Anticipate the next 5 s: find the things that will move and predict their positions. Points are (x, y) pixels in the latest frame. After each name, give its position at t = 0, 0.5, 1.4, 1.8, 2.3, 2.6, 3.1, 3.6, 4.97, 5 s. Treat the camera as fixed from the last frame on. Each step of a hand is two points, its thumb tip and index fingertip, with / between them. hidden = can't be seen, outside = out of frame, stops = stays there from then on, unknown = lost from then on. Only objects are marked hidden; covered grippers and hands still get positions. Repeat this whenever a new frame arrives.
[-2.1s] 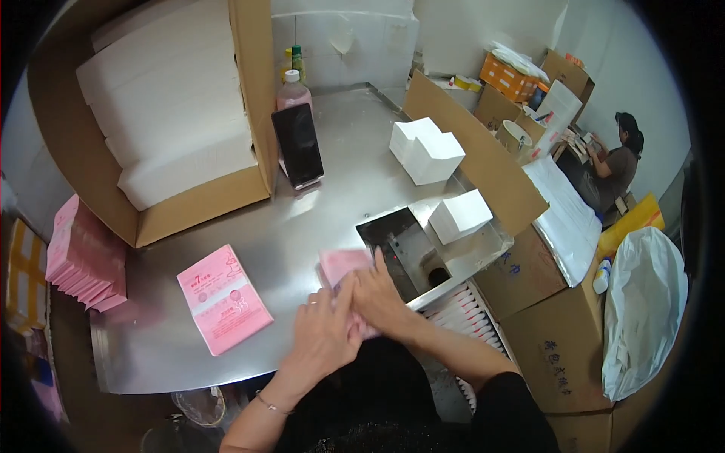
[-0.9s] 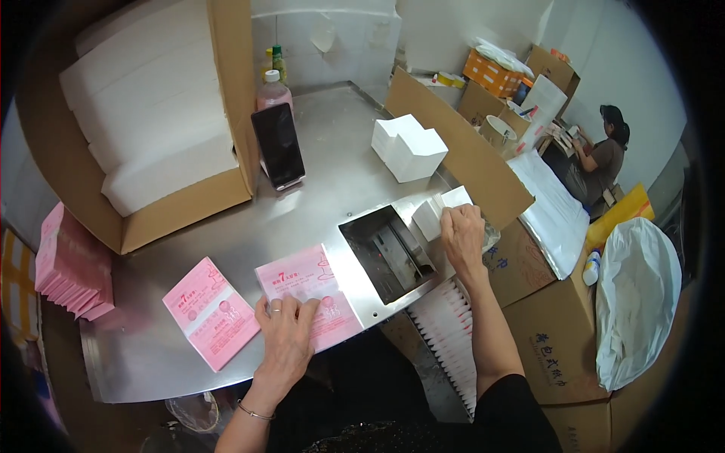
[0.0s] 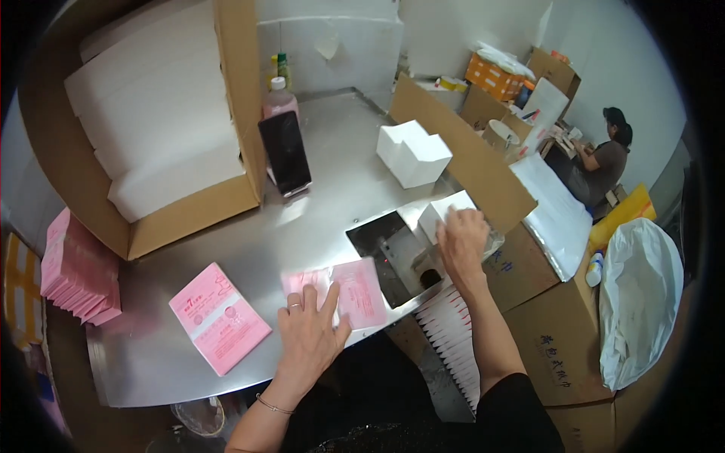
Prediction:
pink tissue wrapper: (334, 297) (347, 308) (404, 261) hidden hidden hidden hidden hidden hidden hidden
pink tissue wrapper: (220, 318) (220, 318) (215, 310) (338, 308) (330, 299) (334, 298) (345, 305) (349, 267) hidden hidden
pink tissue wrapper: hidden hidden hidden (216, 320) (216, 320) (216, 320) (216, 320) (216, 320) (347, 300) (347, 299)
folded white tissues: (451, 211) (387, 251) hidden hidden hidden hidden hidden hidden hidden hidden
folded white tissues: hidden hidden (450, 217) (366, 269) hidden hidden hidden hidden hidden hidden
left hand: (342, 318)/(330, 287) (347, 334)/(341, 307) (226, 337)/(224, 322) (340, 341)/(334, 305) (325, 326)/(320, 298) (351, 319)/(327, 291) (342, 319)/(332, 299) (325, 331)/(321, 283) (345, 336)/(342, 304) (345, 335)/(336, 300)
right hand: (443, 225)/(449, 208) (398, 274)/(388, 259) (439, 226)/(445, 221) (382, 291)/(370, 274) (411, 254)/(411, 239) (440, 222)/(444, 225) (447, 227)/(444, 210) (346, 273)/(343, 262) (390, 279)/(383, 260) (372, 297)/(362, 280)

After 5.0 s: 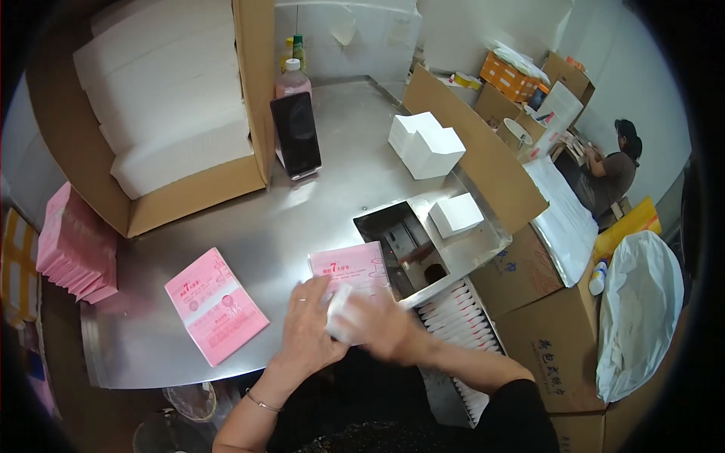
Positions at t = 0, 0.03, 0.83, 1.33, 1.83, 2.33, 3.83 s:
pink tissue wrapper: (352, 289) (353, 288) (342, 279) (358, 292) (362, 254) (406, 250) hidden
pink tissue wrapper: (216, 306) (216, 306) (216, 306) (216, 306) (216, 306) (215, 302) (338, 289)
left hand: (348, 326)/(348, 293) (348, 325)/(341, 288) (358, 298)/(342, 275) (352, 320)/(350, 292) (325, 325)/(326, 282) (215, 331)/(202, 309) (346, 308)/(327, 286)
right hand: (398, 270)/(392, 250) (378, 287)/(370, 269) (448, 222)/(450, 218) (447, 227)/(447, 207) (360, 261)/(356, 244) (426, 223)/(430, 217) (450, 225)/(449, 215)

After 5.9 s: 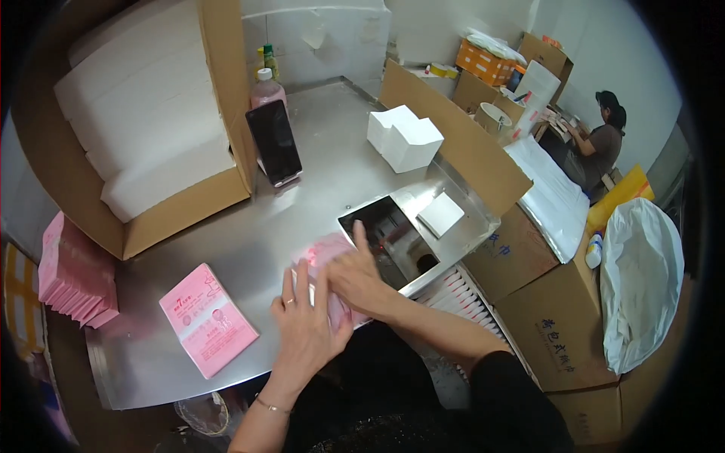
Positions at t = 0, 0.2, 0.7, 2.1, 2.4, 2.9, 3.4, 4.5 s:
pink tissue wrapper: (331, 281) (306, 294) (325, 294) (327, 290) (325, 289) (325, 288) (376, 249) hidden
pink tissue wrapper: (208, 319) (208, 319) (208, 319) (208, 319) (208, 319) (208, 319) (208, 319) (327, 280)
tall double stack of white tissues: (404, 139) (404, 139) (404, 139) (432, 180) stops
folded white tissues: (441, 214) (441, 214) (459, 133) hidden hidden hidden hidden hidden
folded white tissues: hidden hidden hidden hidden (448, 184) (337, 304) hidden hidden
left hand: (340, 317)/(316, 277) (324, 315)/(307, 283) (329, 320)/(308, 300) (329, 313)/(316, 291) (328, 306)/(310, 289) (322, 317)/(313, 283) (317, 348)/(322, 327) (342, 316)/(320, 274)
right hand: (327, 295)/(317, 280) (369, 269)/(364, 247) (459, 143)/(459, 144) (434, 198)/(442, 199) (435, 197)/(439, 201) (346, 331)/(328, 319) (381, 256)/(383, 253) (326, 299)/(322, 287)

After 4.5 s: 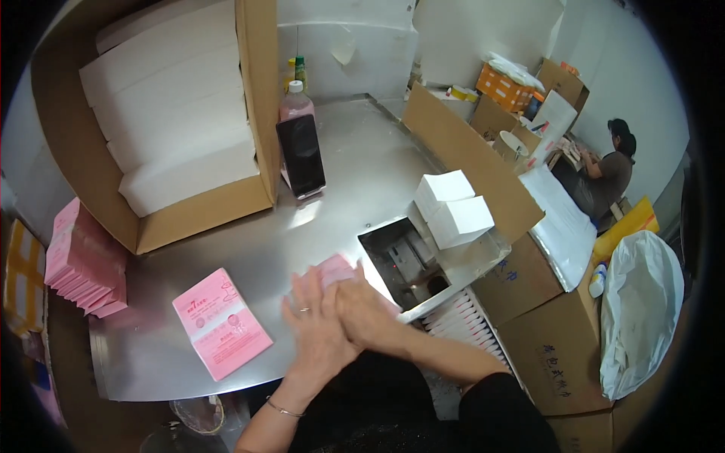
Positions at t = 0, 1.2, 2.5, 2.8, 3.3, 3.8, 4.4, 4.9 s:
pink tissue wrapper: (346, 294) (354, 310) (427, 285) hidden hidden hidden hidden hidden
pink tissue wrapper: (222, 323) (222, 323) (350, 308) (337, 301) (343, 291) (334, 302) (358, 310) (394, 264)
folded white tissues: hidden hidden (465, 215) (354, 294) (340, 321) hidden hidden hidden
folded white tissues: hidden hidden hidden hidden hidden (465, 214) (395, 261) hidden
left hand: (356, 330)/(340, 288) (354, 336)/(347, 313) (348, 337)/(354, 322) (346, 336)/(331, 295) (337, 333)/(323, 287) (354, 325)/(334, 292) (352, 337)/(348, 310) (325, 357)/(332, 339)
right hand: (341, 313)/(338, 300) (424, 258)/(419, 235) (459, 229)/(459, 212) (355, 318)/(344, 293) (344, 339)/(329, 327) (450, 227)/(457, 212) (402, 283)/(393, 268) (396, 266)/(396, 264)

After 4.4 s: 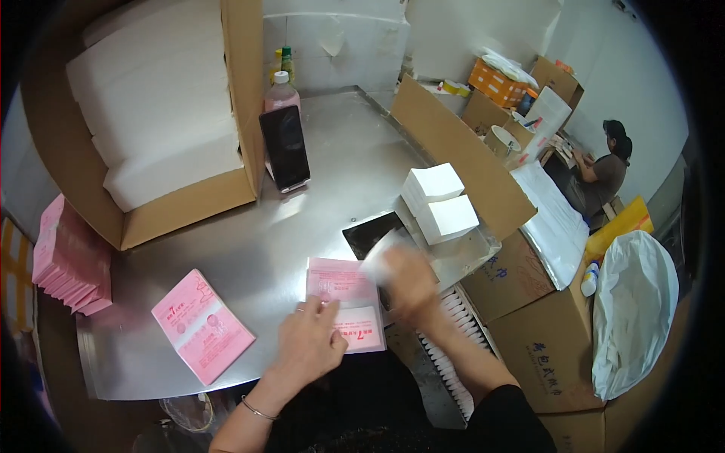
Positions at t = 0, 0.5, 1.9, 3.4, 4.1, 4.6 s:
pink tissue wrapper: (346, 306) (385, 259) hidden hidden hidden hidden
pink tissue wrapper: (203, 326) (203, 326) (341, 296) (337, 280) (410, 261) hidden
pink tissue wrapper: hidden hidden (207, 325) (207, 325) (210, 305) (333, 297)
folded white tissues: hidden hidden hidden hidden (452, 215) (330, 309)
left hand: (340, 334)/(336, 306) (312, 354)/(319, 336) (343, 338)/(327, 291) (343, 330)/(339, 281) (218, 340)/(217, 326) (334, 332)/(317, 292)
right hand: (392, 280)/(383, 263) (386, 262)/(387, 260) (350, 315)/(342, 298) (334, 290)/(333, 277) (442, 223)/(444, 223) (342, 316)/(334, 299)

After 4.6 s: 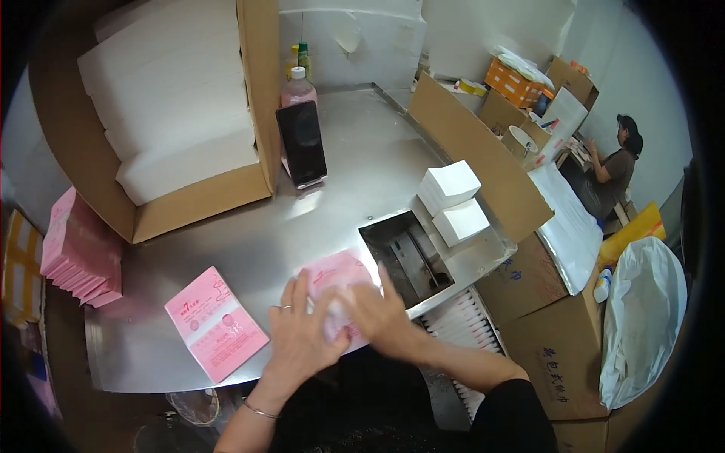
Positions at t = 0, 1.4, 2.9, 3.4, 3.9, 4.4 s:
pink tissue wrapper: (341, 297) (380, 258) hidden hidden hidden hidden
pink tissue wrapper: (216, 324) (216, 324) (350, 288) (337, 292) (357, 304) (402, 261)
left hand: (341, 332)/(325, 291) (322, 343)/(327, 318) (347, 319)/(330, 278) (352, 318)/(327, 292) (351, 338)/(353, 291) (236, 357)/(230, 344)
right hand: (350, 315)/(342, 298) (382, 256)/(378, 250) (332, 308)/(332, 299) (448, 235)/(450, 230) (354, 318)/(347, 301) (418, 255)/(420, 247)

